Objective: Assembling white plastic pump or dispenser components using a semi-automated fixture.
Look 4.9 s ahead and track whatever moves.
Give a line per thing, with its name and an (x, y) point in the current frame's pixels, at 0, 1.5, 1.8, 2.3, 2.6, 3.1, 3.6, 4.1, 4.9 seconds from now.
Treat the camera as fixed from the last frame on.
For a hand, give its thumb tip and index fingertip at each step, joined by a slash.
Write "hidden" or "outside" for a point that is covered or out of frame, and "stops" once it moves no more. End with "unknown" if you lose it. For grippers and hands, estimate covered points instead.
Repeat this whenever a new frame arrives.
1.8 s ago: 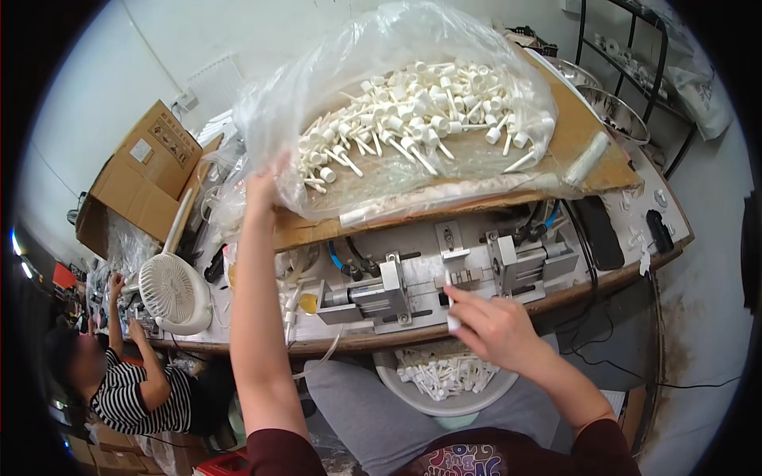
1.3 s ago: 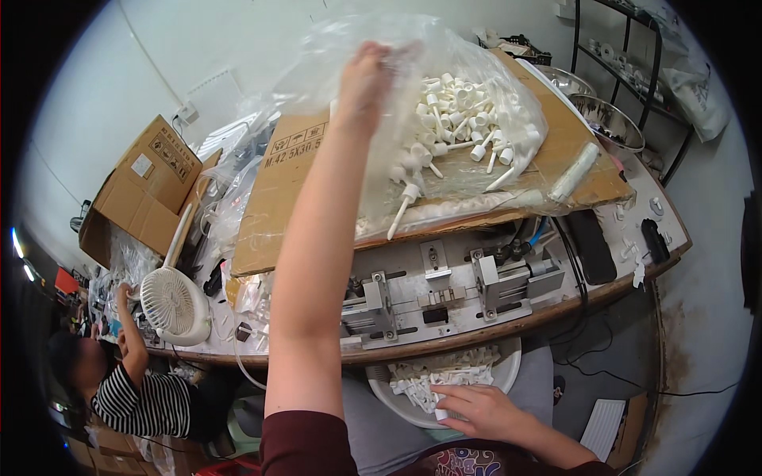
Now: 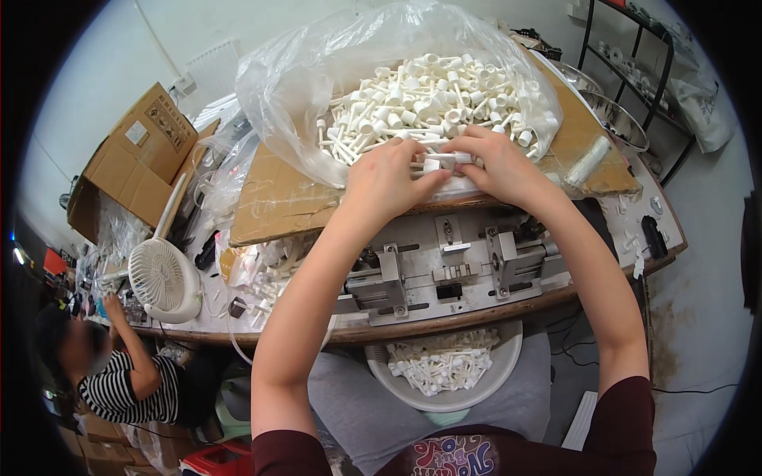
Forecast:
white plastic cap with stem: hidden (495, 271) (489, 280) (448, 277) (446, 272) (456, 305) hidden hidden hidden
white plastic cap with stem: hidden (537, 267) (530, 278) (517, 287) (521, 288) (432, 280) (447, 265) hidden hidden
left hand: (433, 173)/(420, 153) (453, 316)/(455, 297) (463, 319)/(462, 298) (449, 321)/(456, 301) (450, 317)/(455, 296) (440, 323)/(436, 299) (454, 316)/(455, 298) (466, 307)/(455, 276) (454, 317)/(457, 294)
right hand: (459, 166)/(447, 151) (521, 282)/(520, 259) (511, 294)/(511, 272) (505, 300)/(502, 303) (526, 303)/(512, 303) (459, 252)/(453, 229) (415, 177)/(419, 164) (445, 188)/(456, 175) (493, 295)/(499, 279)

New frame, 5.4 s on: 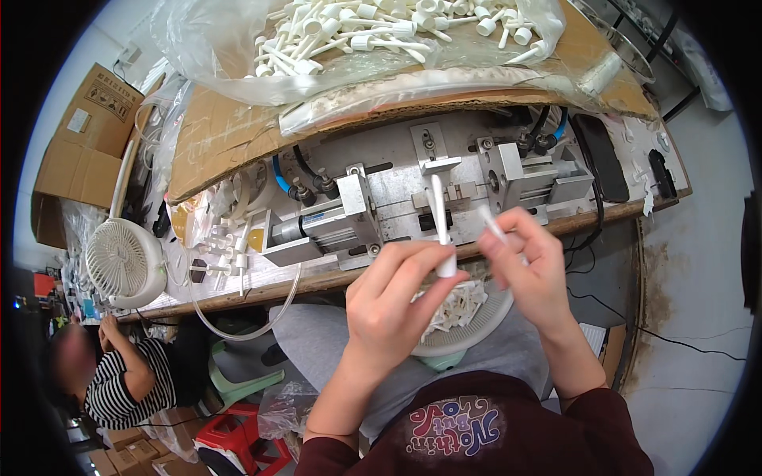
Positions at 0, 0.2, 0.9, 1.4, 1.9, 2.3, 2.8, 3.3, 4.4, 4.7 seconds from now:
white plastic cap with stem: (444, 240) (431, 200) (435, 224) hidden hidden hidden hidden hidden hidden hidden
white plastic cap with stem: (495, 230) (519, 235) (399, 212) (434, 188) (438, 188) hidden hidden hidden hidden hidden
white plastic cap with stem: hidden hidden hidden hidden hidden hidden hidden hidden (424, 279) (423, 220)
bunch of white plastic stemmed caps: hidden hidden hidden (388, 44) (417, 47) (442, 8) outside hidden (536, 185) (551, 188)
left hand: (457, 273)/(450, 246) (443, 256)/(445, 234) (422, 263)/(412, 230) (443, 253)/(444, 228) (448, 252)/(450, 227) (481, 283)/(476, 271) (480, 324)/(472, 280) (435, 312)/(394, 266) (449, 314)/(440, 291) (448, 270)/(441, 245)
right hand: (487, 235)/(490, 244) (526, 218)/(505, 245) (398, 106)/(403, 94) (410, 57)/(409, 37) (441, 54)/(438, 37) (437, 42)/(431, 39) outside outside (550, 180)/(531, 168) (559, 179)/(547, 158)

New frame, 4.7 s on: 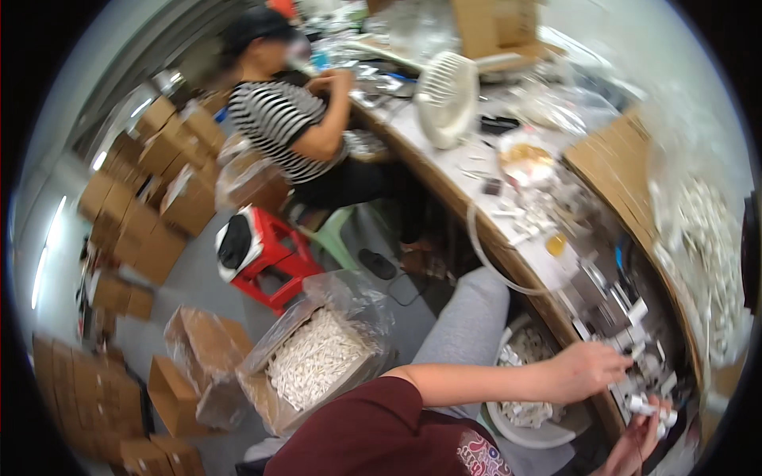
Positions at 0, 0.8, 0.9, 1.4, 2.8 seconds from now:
bunch of white plastic stemmed caps: (652, 413) (636, 424) (634, 422) (647, 414) hidden
white plastic cap with stem: hidden (615, 419) (614, 419) (624, 380) hidden
left hand: (605, 386)/(621, 373) (603, 374)/(618, 368) (604, 374)/(618, 368) (600, 401)/(624, 388) (602, 377)/(619, 371)
right hand: (661, 413)/(666, 399) (640, 418)/(639, 414) (641, 415)/(639, 412) (644, 403)/(648, 393) (623, 409)/(649, 398)

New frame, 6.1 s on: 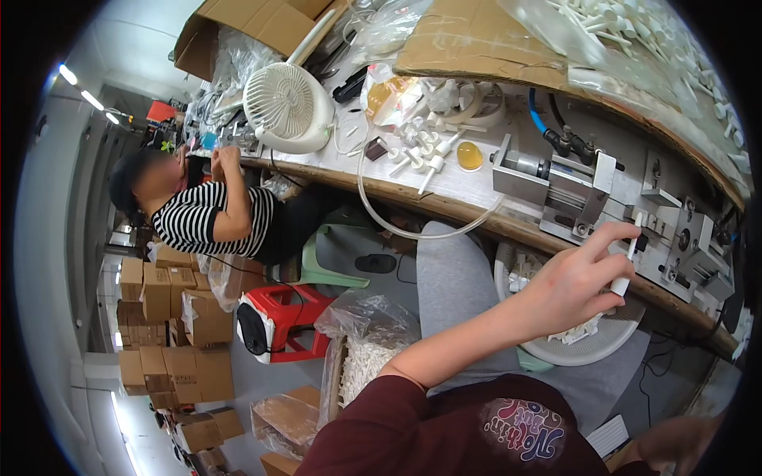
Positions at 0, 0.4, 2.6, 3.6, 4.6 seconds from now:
left hand: (613, 302)/(619, 280) (613, 283)/(626, 258) outside (603, 270)/(608, 232) (622, 268)/(632, 248)

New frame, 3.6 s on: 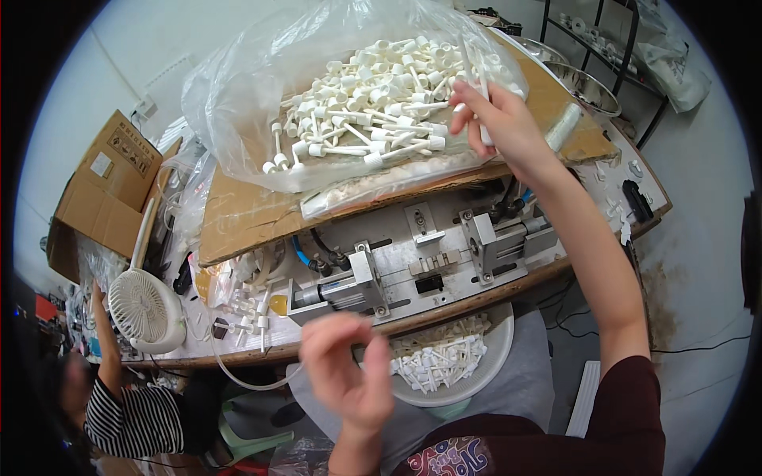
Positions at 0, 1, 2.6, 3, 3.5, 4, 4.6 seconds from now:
white plastic cap with stem: (467, 69) (422, 263) hidden hidden hidden hidden hidden
white plastic cap with stem: (485, 109) (501, 284) (427, 269) hidden hidden hidden hidden
bunch of white plastic stemmed caps: hidden hidden (436, 115) (455, 282) (504, 273) (477, 290) (511, 275)
white plastic cap with stem: hidden hidden hidden hidden hidden (466, 325) (421, 264)
left hand: (376, 342)/(350, 323) (438, 308)/(433, 289) (444, 315)/(440, 290) (446, 318)/(438, 289) (438, 308)/(435, 289) (472, 357)/(462, 321) (435, 311)/(432, 290)
right hand: (450, 94)/(455, 117) (505, 263)/(486, 281) (449, 136)/(450, 119) (451, 308)/(442, 307) (485, 294)/(478, 286) (479, 310)/(463, 278) (513, 264)/(506, 262)

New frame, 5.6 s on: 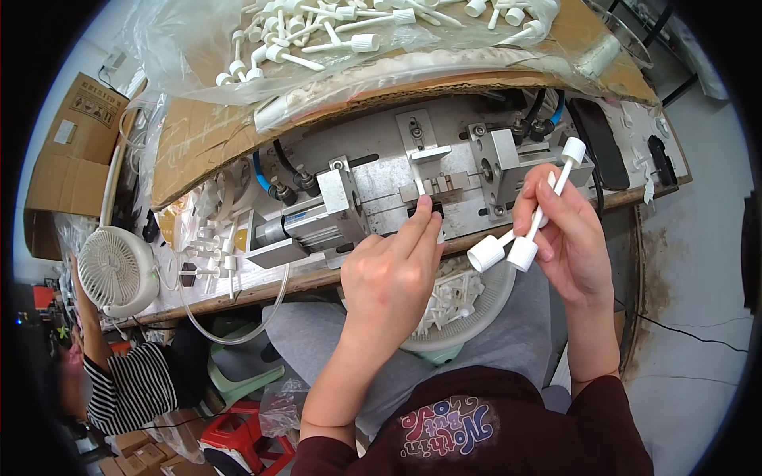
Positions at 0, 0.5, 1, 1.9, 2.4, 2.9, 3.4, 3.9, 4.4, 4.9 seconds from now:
bunch of white plastic stemmed caps: (532, 218) (546, 184) (542, 204) hidden hidden hidden hidden hidden hidden hidden
white plastic cap with stem: (420, 187) (429, 226) hidden hidden hidden hidden hidden hidden hidden hidden
white plastic cap with stem: hidden (455, 250) (419, 189) hidden hidden hidden hidden hidden hidden hidden
white plastic cap with stem: hidden (519, 208) (513, 232) (419, 187) (420, 198) hidden hidden hidden hidden hidden
white plastic cap with stem: hidden (576, 162) (571, 179) (565, 191) (439, 244) (418, 184) (417, 180) (457, 255) hidden hidden
bunch of white plastic stemmed caps: hidden hidden hidden hidden hidden (394, 9) (425, 20) (488, 84) (520, 201) (498, 227)
left hand: (431, 250)/(433, 220) (448, 303)/(447, 267) (433, 250)/(433, 222) (435, 245)/(436, 221) (439, 274)/(429, 229) (436, 251)/(435, 226) (431, 248)/(431, 222) (459, 252)/(443, 202) (439, 254)/(437, 227) (461, 261)/(455, 223)
right hand: (547, 180)/(528, 189) (555, 163)/(534, 174) (556, 176)/(526, 205) (579, 190)/(544, 217) (469, 212)/(456, 176) (374, 32)/outside (448, 27)/(431, 6) (481, 77)/(457, 56) (521, 207)/(503, 173) (499, 236)/(484, 199)

